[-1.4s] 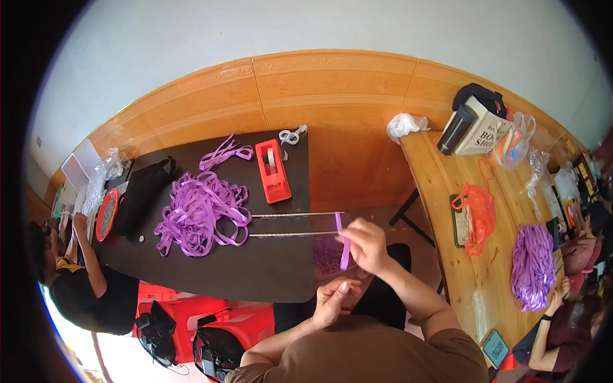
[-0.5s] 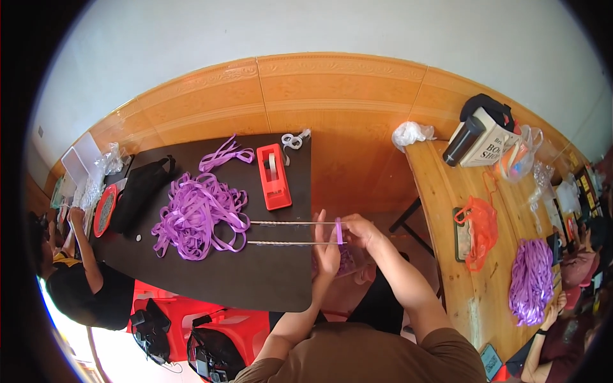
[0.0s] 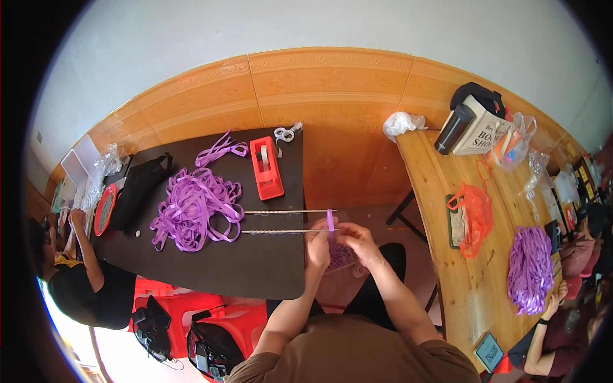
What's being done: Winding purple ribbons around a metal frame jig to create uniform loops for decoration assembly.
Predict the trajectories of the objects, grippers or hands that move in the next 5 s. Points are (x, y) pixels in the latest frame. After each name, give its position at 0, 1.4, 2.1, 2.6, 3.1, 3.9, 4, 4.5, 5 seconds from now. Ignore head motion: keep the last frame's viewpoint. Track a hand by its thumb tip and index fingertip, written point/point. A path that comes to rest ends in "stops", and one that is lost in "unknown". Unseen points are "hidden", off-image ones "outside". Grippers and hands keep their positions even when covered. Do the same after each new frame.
left hand: (330, 226)/(333, 219) (316, 232)/(334, 230) (320, 232)/(338, 227) (320, 234)/(337, 225) (322, 236)/(338, 228) (314, 228)/(337, 228) (314, 227)/(336, 228) (318, 223)/(329, 232) (321, 221)/(327, 225)
right hand: (341, 234)/(338, 228) (344, 233)/(340, 239) (269, 172)/(274, 178) (271, 181)/(270, 184) (274, 187)/(277, 193) (328, 201)/(329, 209) (334, 214)/(340, 219) (336, 221)/(338, 221) (336, 219)/(339, 221)

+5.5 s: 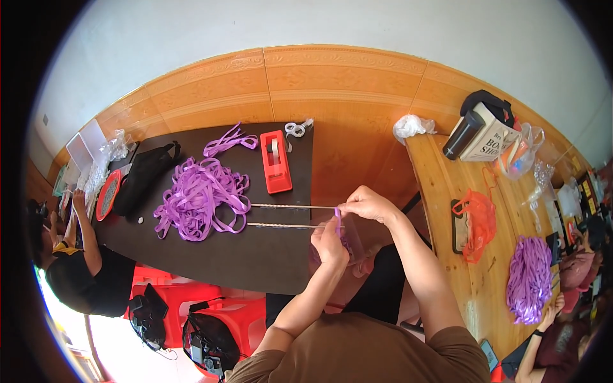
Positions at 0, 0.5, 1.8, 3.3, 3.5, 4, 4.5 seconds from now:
purple ribbon loop: (338, 221) (337, 222) (339, 222) (338, 223) (339, 233) (339, 227) (338, 221)
right hand: (340, 210)/(349, 219) (348, 216)/(348, 220) (339, 200)/(333, 200) (343, 210)/(344, 210) (332, 224)/(342, 221) (334, 217)/(344, 217) (337, 210)/(345, 214)

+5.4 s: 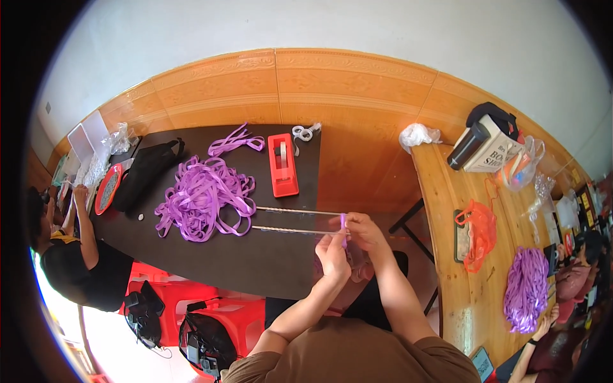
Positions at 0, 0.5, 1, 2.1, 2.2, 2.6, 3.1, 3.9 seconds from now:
purple ribbon loop: hidden hidden hidden (356, 260) (368, 264) (368, 276) (369, 268) (365, 259)
left hand: (342, 230)/(343, 232) (373, 262)/(374, 258) (244, 238)/(242, 234) (228, 224)/(227, 223) (218, 221)/(220, 215) (338, 269)/(339, 237) (366, 269)/(367, 270) (364, 268)/(362, 276)
right hand: (345, 222)/(343, 223) (344, 221)/(343, 211) (367, 225)/(369, 217) (455, 267)/(404, 260) (458, 248)/(417, 254) (441, 234)/(401, 259) (400, 239)/(397, 225) (368, 256)/(364, 245)

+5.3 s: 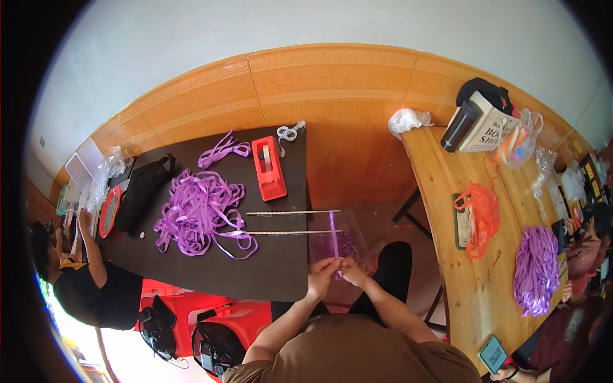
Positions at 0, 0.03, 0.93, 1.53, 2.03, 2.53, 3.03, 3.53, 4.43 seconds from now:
purple ribbon loop: (335, 244) (336, 245) (334, 249) (334, 251) (336, 244) (335, 249) (336, 238) (337, 260) (340, 259)
left hand: (336, 262)/(341, 259) (338, 263)/(342, 261) (338, 288)/(339, 290) (337, 290)/(338, 287) (344, 259)/(335, 247) (337, 279)/(335, 279) (336, 237)/(340, 236) (339, 239)/(340, 242) (343, 289)/(339, 284)
right hand: (334, 271)/(334, 271) (334, 272)/(335, 272) (333, 263)/(333, 263) (330, 283)/(330, 285) (335, 288)/(332, 288) (333, 284)/(332, 285) (330, 285)/(335, 289) (333, 303)/(335, 303) (341, 299)/(340, 300)

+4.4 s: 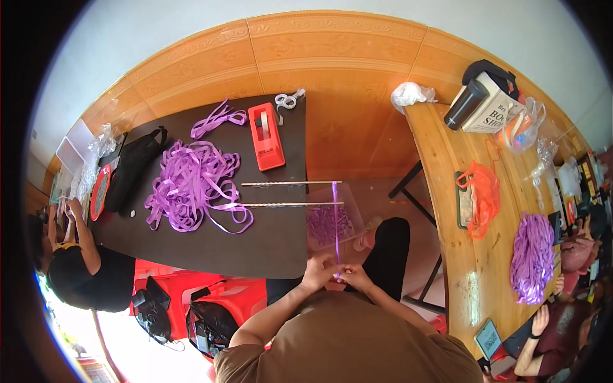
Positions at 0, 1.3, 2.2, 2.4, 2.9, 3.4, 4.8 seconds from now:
purple ribbon loop: (337, 233) (337, 233) (335, 221) stops
left hand: (340, 265)/(336, 259) (334, 262)/(334, 262) (329, 255)/(329, 254) (329, 255)/(330, 254) (330, 256)/(332, 256) (332, 256)/(333, 256) (334, 261)/(329, 247)
right hand: (337, 275)/(336, 276) (334, 276)/(334, 276) (338, 259)/(339, 254) (339, 260)/(337, 253) (331, 254)/(335, 252) (341, 260)/(340, 253) (333, 242)/(336, 244)

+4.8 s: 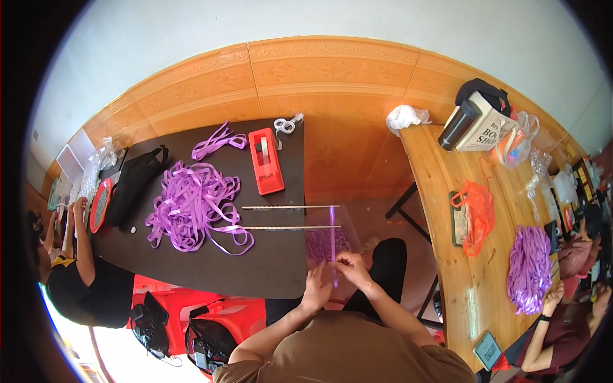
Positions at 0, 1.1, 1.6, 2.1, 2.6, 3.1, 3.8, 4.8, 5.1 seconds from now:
purple ribbon loop: (333, 244) (333, 243) (332, 228) (329, 183) (324, 187) (331, 221) (326, 232) (332, 239) (333, 239)
left hand: (331, 282)/(327, 269) (333, 238)/(338, 240) (333, 248)/(338, 253) (258, 233)/(253, 199) (333, 243)/(334, 236) (331, 216)/(334, 212) (332, 234)/(331, 226) (335, 257)/(337, 257) (336, 266)/(340, 270)
right hand: (330, 263)/(333, 265) (337, 281)/(337, 280) (338, 245)/(333, 235) (327, 203)/(331, 209) (324, 195)/(329, 200) (330, 227)/(331, 234) (328, 259)/(326, 263) (351, 251)/(352, 240) (340, 257)/(331, 248)

